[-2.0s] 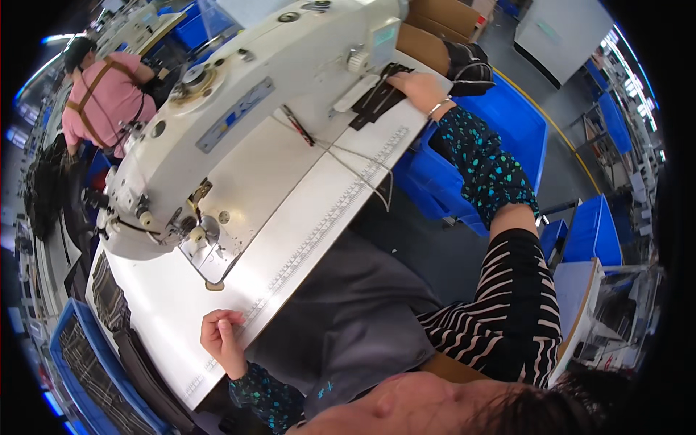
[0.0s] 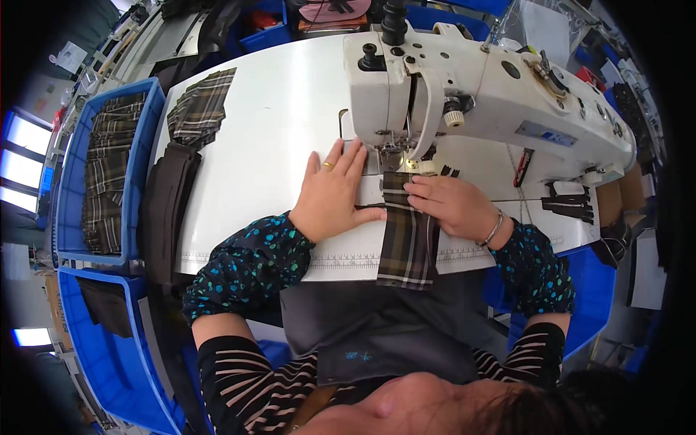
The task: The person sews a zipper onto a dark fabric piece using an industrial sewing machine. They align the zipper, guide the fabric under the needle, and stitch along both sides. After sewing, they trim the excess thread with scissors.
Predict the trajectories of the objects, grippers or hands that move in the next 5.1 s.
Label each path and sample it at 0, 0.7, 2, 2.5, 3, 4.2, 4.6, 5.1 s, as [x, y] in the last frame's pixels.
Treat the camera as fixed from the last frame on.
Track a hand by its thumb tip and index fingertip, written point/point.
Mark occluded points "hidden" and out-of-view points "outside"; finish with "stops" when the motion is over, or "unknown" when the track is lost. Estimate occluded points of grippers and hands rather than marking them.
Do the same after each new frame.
dark zipper with metal teeth: [413, 192] [393, 210] [398, 178] [415, 262] [393, 227] [393, 219] stops
olive plaid fabric strip: [409, 232] [398, 228] [397, 218] [394, 211] [397, 210] [401, 214] stops
left hand: [376, 214]/[363, 153] [370, 210]/[381, 183] [370, 197]/[376, 172] [363, 277]/[381, 260] [363, 227]/[367, 222] [372, 221]/[374, 187] [370, 225]/[381, 184] [375, 231]/[380, 180]
right hand: [431, 212]/[412, 204] [401, 209]/[390, 191] [401, 206]/[390, 195] [419, 249]/[416, 236] [403, 230]/[392, 218] [403, 208]/[390, 190] [403, 208]/[391, 192] [398, 208]/[388, 172]

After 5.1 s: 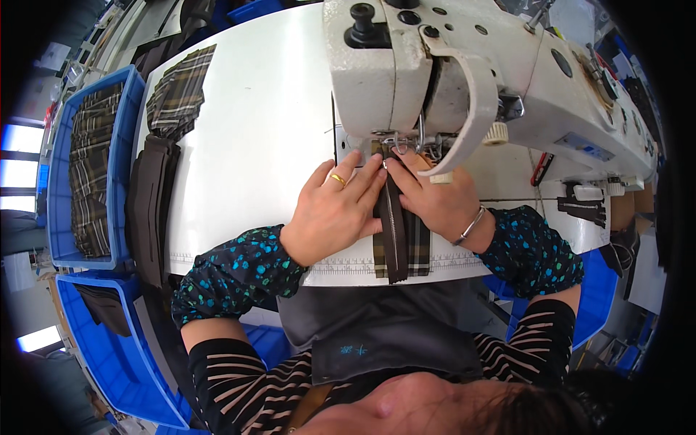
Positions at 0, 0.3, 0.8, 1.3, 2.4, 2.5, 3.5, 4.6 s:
dark zipper with metal teeth: [393, 216] [391, 215] [393, 214] [395, 213] [394, 212] [394, 212] [397, 212] [399, 195]
left hand: [374, 226]/[380, 170] [376, 230]/[377, 172] [376, 227]/[377, 165] [376, 219]/[373, 156] [364, 197]/[383, 166] [364, 198]/[382, 168] [369, 199]/[389, 168] [375, 227]/[394, 199]
right hand: [400, 200]/[389, 160] [407, 201]/[389, 159] [402, 204]/[392, 159] [402, 208]/[392, 155] [400, 208]/[395, 155] [401, 208]/[397, 155] [406, 211]/[405, 163] [415, 245]/[406, 221]

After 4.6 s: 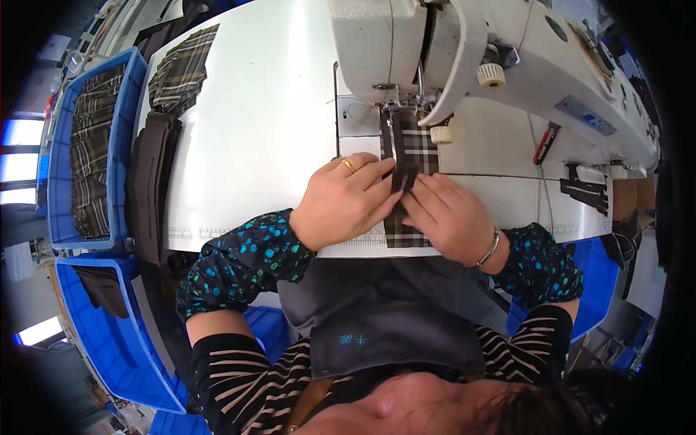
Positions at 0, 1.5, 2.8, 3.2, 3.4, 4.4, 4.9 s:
dark zipper with metal teeth: [400, 169] [396, 177] hidden hidden hidden hidden [391, 183]
olive plaid fabric strip: [411, 177] [413, 178] [417, 194] [423, 195] stops
dark fabric panel with slit: hidden [144, 189] [346, 219] [359, 219] [358, 214] [358, 192] [355, 185]
left hand: [376, 201]/[395, 172] [240, 191]/[227, 174] [380, 160]/[372, 132] [380, 132]/[367, 123] [371, 147]/[372, 122] [368, 132]/[363, 114] [376, 176]/[377, 136]
right hand: [416, 219]/[408, 194] [402, 196]/[394, 144] [398, 201]/[397, 156] [404, 198]/[405, 162] [400, 199]/[400, 163] [393, 208]/[395, 159] [395, 207]/[394, 158]

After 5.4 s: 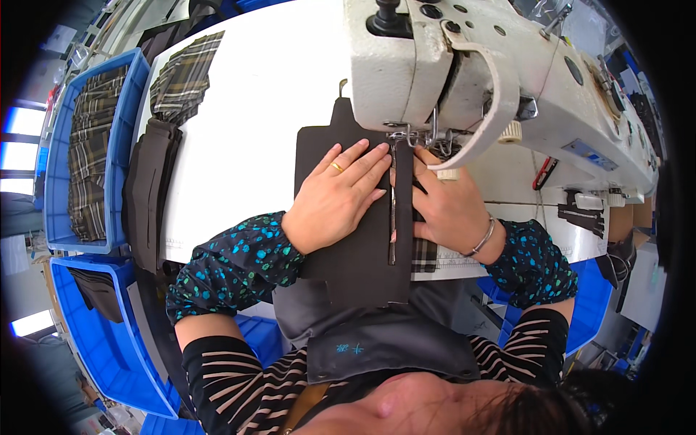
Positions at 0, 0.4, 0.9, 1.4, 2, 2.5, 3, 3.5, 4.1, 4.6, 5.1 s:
left hand: [377, 194]/[385, 158] [377, 191]/[384, 157] [379, 192]/[383, 157] [382, 197]/[386, 158] [381, 188]/[388, 149] [373, 202]/[382, 166] [365, 263]/[376, 249] [368, 280]/[386, 260] [360, 288]/[386, 263] [381, 291]/[386, 264] [385, 228]/[381, 155]
right hand: [397, 230]/[396, 180] [394, 232]/[396, 181] [408, 224]/[408, 190] [402, 208]/[402, 155] [397, 203]/[401, 150] [405, 203]/[406, 166] [414, 280]/[414, 267] [405, 281]/[409, 279] [398, 287]/[417, 291] [397, 233]/[396, 176] [406, 224]/[398, 163]

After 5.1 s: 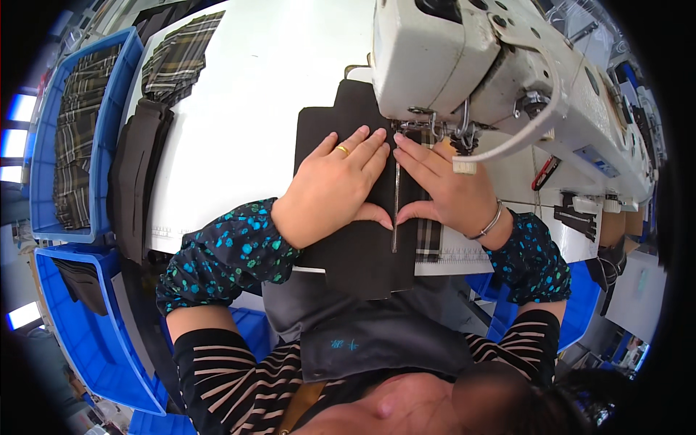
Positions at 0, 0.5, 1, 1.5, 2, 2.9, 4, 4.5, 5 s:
left hand: [383, 219]/[384, 144] [384, 218]/[387, 143] [385, 214]/[390, 142] [388, 212]/[393, 143] [388, 210]/[392, 141] [391, 211]/[397, 146] [393, 210]/[399, 145] [380, 211]/[382, 143] [385, 212]/[391, 146]
right hand: [405, 216]/[400, 153] [405, 218]/[401, 154] [406, 216]/[402, 152] [471, 140]/[479, 137] [484, 126]/[476, 127] [470, 150]/[482, 143] [416, 194]/[413, 147] [521, 215]/[539, 186] [638, 203]/[642, 200]

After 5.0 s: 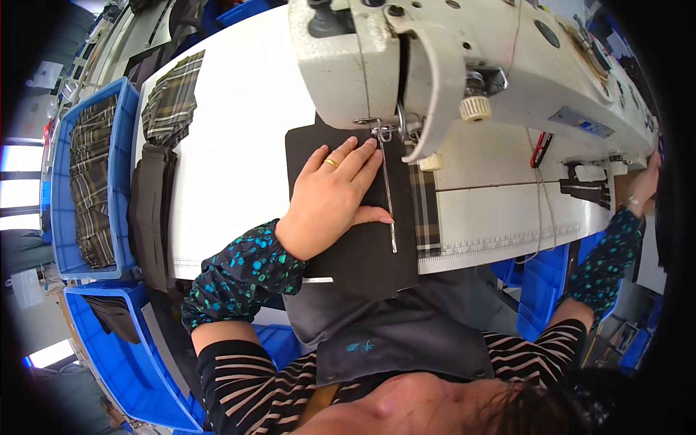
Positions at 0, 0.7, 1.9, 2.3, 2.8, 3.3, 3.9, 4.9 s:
dark zipper with metal teeth: [388, 194] [392, 194] [390, 190] [388, 187] [388, 185] [378, 177] [378, 155] [375, 138]
olive plaid fabric strip: [425, 200] [426, 197] [426, 201] [426, 198] [425, 197] [417, 186] hidden hidden
dark fabric panel with slit: [353, 199] [354, 199] [355, 195] [352, 193] [351, 191] [346, 184] [346, 158] [343, 142]

